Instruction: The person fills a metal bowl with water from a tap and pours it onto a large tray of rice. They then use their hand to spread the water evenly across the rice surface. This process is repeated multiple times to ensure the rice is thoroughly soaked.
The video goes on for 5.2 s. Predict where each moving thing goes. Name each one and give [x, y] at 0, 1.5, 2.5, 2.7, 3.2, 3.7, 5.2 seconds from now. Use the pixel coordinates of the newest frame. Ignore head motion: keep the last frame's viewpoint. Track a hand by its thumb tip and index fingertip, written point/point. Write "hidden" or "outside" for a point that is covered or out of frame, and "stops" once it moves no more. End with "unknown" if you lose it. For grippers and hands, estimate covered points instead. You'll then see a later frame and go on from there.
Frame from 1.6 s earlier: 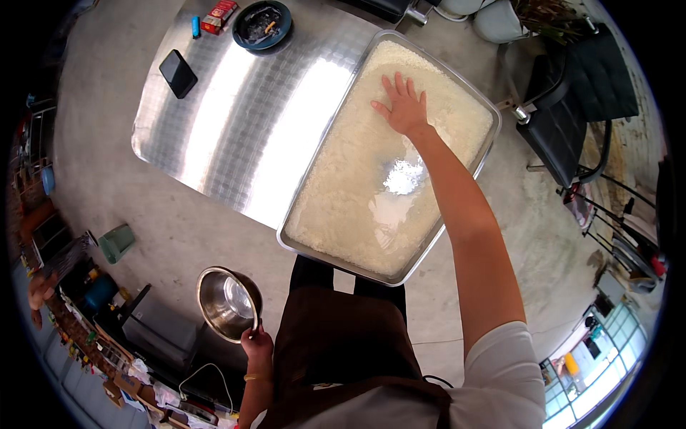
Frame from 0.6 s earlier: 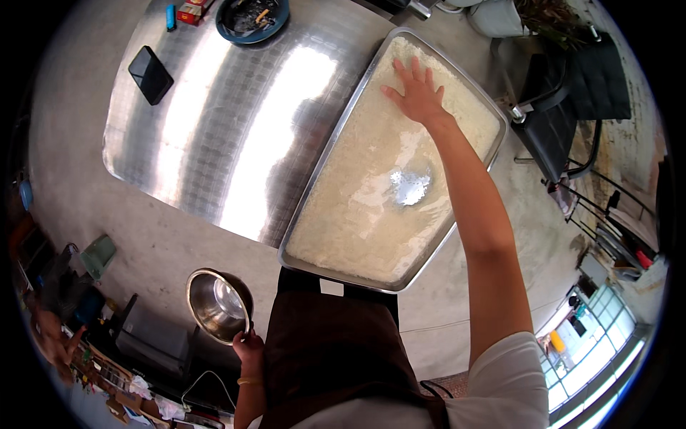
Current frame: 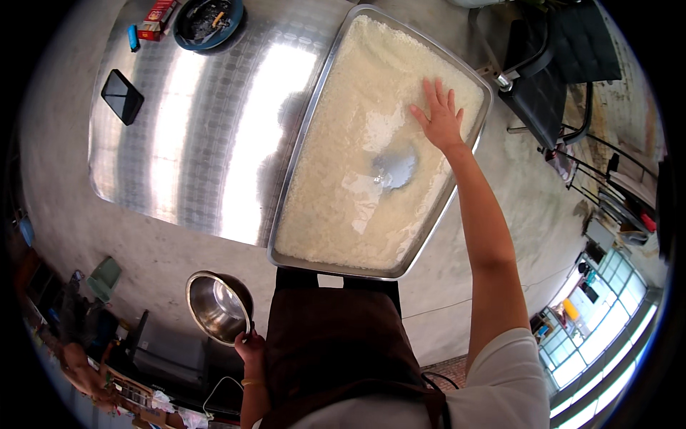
right hand: [411, 108]/[427, 80] [401, 145]/[423, 116] [388, 172]/[417, 154] [387, 180]/[416, 167] [341, 229]/[348, 201] [332, 206]/[337, 174] [316, 273]/[303, 253]

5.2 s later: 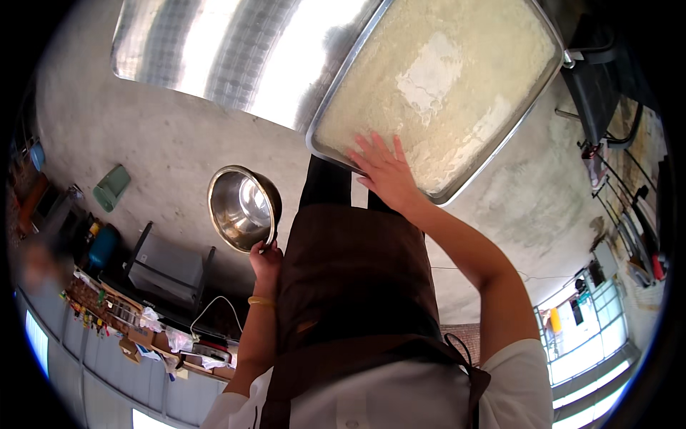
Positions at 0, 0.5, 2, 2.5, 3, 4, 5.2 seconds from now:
right hand: [358, 177]/[350, 149] [429, 191]/[422, 163] [453, 130]/[478, 126] [506, 62]/[528, 59] [491, 50]/[515, 40] outside [402, 35]/[404, 1]

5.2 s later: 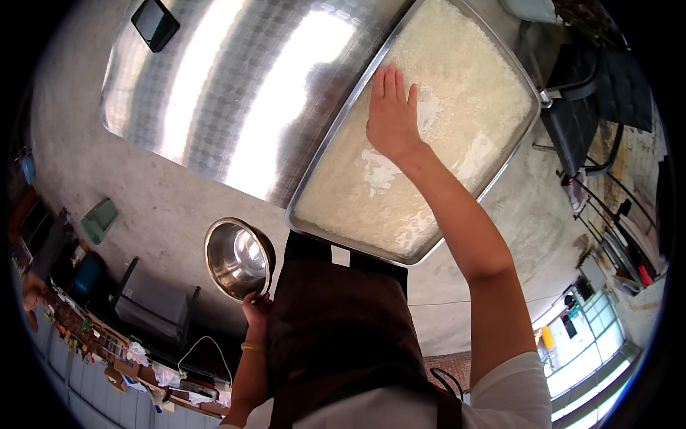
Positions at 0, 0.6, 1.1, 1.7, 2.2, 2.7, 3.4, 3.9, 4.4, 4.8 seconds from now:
stainless steel bowl: [239, 260] [243, 262] [247, 268] [249, 269] [246, 267] [243, 262] [236, 254] [231, 248] [229, 260] [246, 292]
left hand: [252, 292]/[255, 297] [257, 294]/[258, 299] [262, 297]/[265, 302] [265, 298]/[267, 303] [262, 295]/[264, 301] [258, 293]/[261, 299] [250, 287]/[253, 292] [241, 281]/[245, 286] [244, 289]/[247, 292] [263, 314]/[266, 313]
right hand: [382, 107]/[387, 71] [356, 134]/[363, 102] [330, 210]/[314, 188] [348, 195]/[342, 163] [395, 162]/[401, 127] [435, 50]/[449, 27] [394, 176]/[406, 144] [430, 152]/[446, 125] [382, 212]/[396, 184] [393, 152]/[405, 121]

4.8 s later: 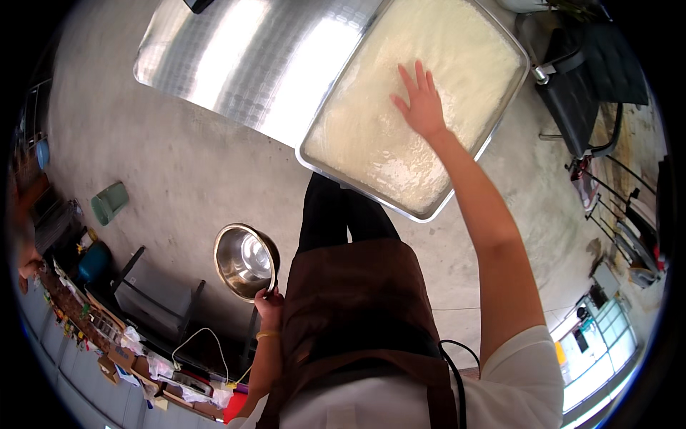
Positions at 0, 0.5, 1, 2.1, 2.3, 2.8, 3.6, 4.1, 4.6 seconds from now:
stainless steel bowl: [247, 263] [262, 271] [260, 274] [218, 294] [190, 287] [133, 255] [53, 203] [34, 195] [31, 199]
left hand: [262, 288]/[265, 287] [281, 295]/[284, 291] [278, 299]/[281, 296] [236, 303]/[239, 304] [206, 296]/[208, 290] [141, 256]/[142, 250] [58, 207]/[58, 204] [37, 198]/[37, 195] [32, 201]/[33, 199]
right hand: [394, 99]/[403, 70] [394, 163]/[385, 136] [449, 129]/[451, 102] [477, 134]/[479, 135] [451, 102]/[456, 107] [164, 1]/[174, 1] [69, 64]/[72, 59] [47, 85]/[48, 80] [43, 103]/[44, 99]

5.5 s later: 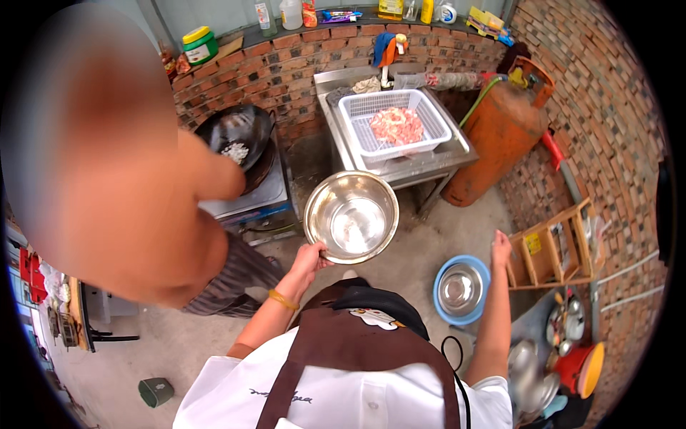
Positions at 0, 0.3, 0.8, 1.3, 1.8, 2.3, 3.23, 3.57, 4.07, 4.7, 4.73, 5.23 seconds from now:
stainless steel bowl: [352, 217] [386, 139] [396, 92] [401, 85] [401, 88] [400, 88] [400, 88] [394, 98] [329, 198] [292, 415] [289, 423] outside
left hand: [325, 246]/[329, 250] [364, 160]/[368, 166] [390, 105]/[389, 112] [396, 97]/[397, 102] [397, 101]/[398, 105] [398, 101]/[397, 106] [399, 103]/[398, 108] [391, 116]/[393, 120] [343, 232]/[347, 233] [324, 419]/[325, 416] [324, 425]/[324, 422] outside
right hand: [499, 233]/[498, 234] [467, 130]/[465, 132] [388, 42]/[398, 44] [392, 46]/[395, 41] [392, 47]/[392, 42] [390, 47]/[392, 42] [391, 45]/[394, 42] [390, 43]/[397, 40] [386, 108]/[387, 106] [271, 230]/[267, 229] [263, 240]/[260, 240] [193, 390]/[192, 390]

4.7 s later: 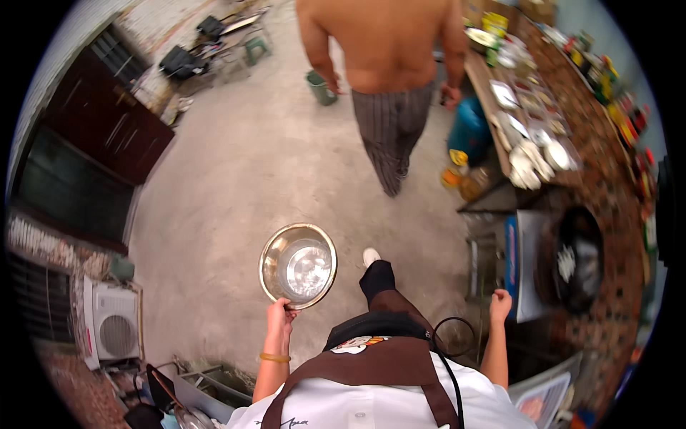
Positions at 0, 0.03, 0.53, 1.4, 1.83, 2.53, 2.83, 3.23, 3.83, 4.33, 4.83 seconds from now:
stainless steel bowl: [298, 266] [288, 259] [217, 202] [192, 123] [190, 90] [218, 41] [227, 29] [234, 25] [236, 23] stops
left hand: [286, 299]/[290, 301] [279, 295]/[283, 297] [220, 229]/[222, 229] [191, 133]/[192, 133] [187, 97]/[188, 97] [213, 46]/[214, 47] [222, 33]/[223, 33] [230, 28]/[231, 28] [233, 23]/[234, 24] [234, 20]/[236, 21] [234, 18]/[236, 18]
right hand: [494, 295]/[496, 291] [487, 283]/[488, 280] [335, 147]/[335, 146] [307, 109]/[311, 112] [297, 77]/[301, 79] [307, 50]/[312, 54] [293, 29]/[293, 30] unknown

